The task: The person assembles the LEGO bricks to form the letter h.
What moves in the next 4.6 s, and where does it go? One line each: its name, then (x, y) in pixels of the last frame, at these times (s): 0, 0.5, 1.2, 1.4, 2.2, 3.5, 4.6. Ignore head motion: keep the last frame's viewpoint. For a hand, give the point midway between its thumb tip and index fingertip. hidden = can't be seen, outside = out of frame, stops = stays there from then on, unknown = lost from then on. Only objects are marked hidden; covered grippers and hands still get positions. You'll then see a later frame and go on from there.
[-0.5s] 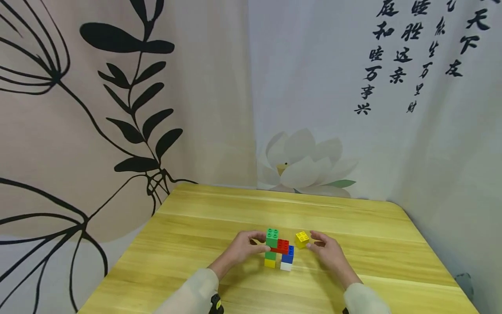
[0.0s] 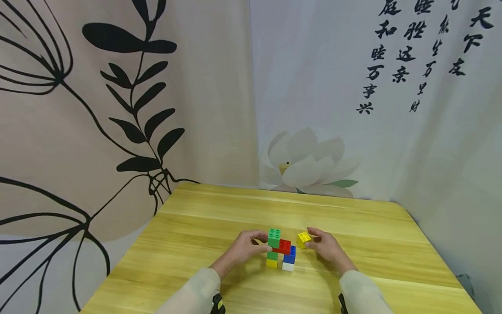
yellow square LEGO brick: (304, 240) (302, 241) (294, 218) (286, 219) (276, 225) (276, 227) (276, 219)
left hand: (267, 243) (267, 242) (267, 243) (268, 242) (268, 242) (268, 242) (267, 226)
right hand: (302, 235) (300, 240) (290, 217) (283, 216) (273, 224) (286, 230) (290, 244)

